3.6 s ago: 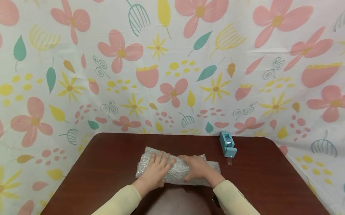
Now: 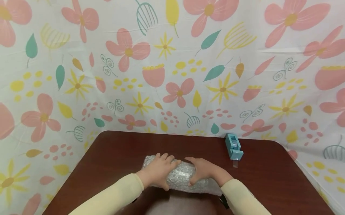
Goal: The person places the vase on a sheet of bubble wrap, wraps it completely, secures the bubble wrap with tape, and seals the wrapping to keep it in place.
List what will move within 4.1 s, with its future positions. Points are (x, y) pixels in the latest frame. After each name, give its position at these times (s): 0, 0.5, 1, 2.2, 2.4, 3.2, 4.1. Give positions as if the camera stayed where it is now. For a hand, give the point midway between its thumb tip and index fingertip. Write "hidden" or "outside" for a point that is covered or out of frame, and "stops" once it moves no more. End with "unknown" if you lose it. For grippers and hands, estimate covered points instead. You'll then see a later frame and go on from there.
bubble-wrapped vase: (182, 176) (184, 174) (183, 172) (182, 169) (182, 168) (182, 165) (182, 164)
left hand: (181, 175) (181, 174) (183, 170) (184, 171) (185, 173) (183, 170) (183, 165)

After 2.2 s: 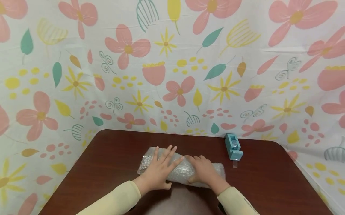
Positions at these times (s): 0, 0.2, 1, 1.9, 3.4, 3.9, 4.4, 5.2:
bubble-wrapped vase: (182, 169) (181, 169) (181, 165) (181, 164) (182, 179) (182, 177) (181, 172) (181, 170)
right hand: (192, 169) (192, 169) (192, 167) (192, 166) (194, 182) (197, 181) (198, 175) (197, 172)

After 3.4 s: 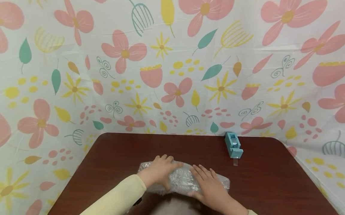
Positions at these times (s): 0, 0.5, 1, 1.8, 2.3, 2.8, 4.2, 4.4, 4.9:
bubble-wrapped vase: (183, 179) (182, 177) (182, 172) (182, 170) (183, 170) (182, 170) (181, 174) (181, 173) (181, 171)
left hand: (183, 177) (184, 175) (184, 171) (183, 173) (184, 171) (184, 171) (181, 170) (181, 168) (179, 165)
right hand: (194, 181) (197, 180) (198, 175) (197, 171) (196, 171) (196, 170) (192, 171) (191, 171) (190, 168)

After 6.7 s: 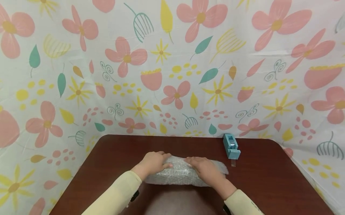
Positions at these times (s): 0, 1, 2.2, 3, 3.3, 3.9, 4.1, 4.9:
left hand: (177, 161) (180, 162) (176, 169) (177, 168) (176, 169) (176, 169) (176, 170) (183, 178)
right hand: (193, 163) (192, 161) (198, 170) (198, 168) (198, 167) (198, 165) (198, 166) (194, 153)

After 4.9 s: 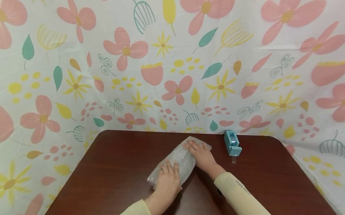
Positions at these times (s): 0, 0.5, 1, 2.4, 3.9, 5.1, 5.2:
bubble-wrapped vase: (180, 163) (180, 166) (180, 169) stops
left hand: (184, 175) (192, 171) (195, 177) (194, 187) stops
right hand: (195, 150) (191, 149) (189, 150) (190, 148) (215, 145) (248, 152) (248, 153)

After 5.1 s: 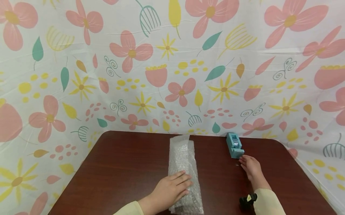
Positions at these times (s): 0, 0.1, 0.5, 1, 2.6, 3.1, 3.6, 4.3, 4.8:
right hand: (251, 155) (250, 155) (242, 156) (245, 158) unknown

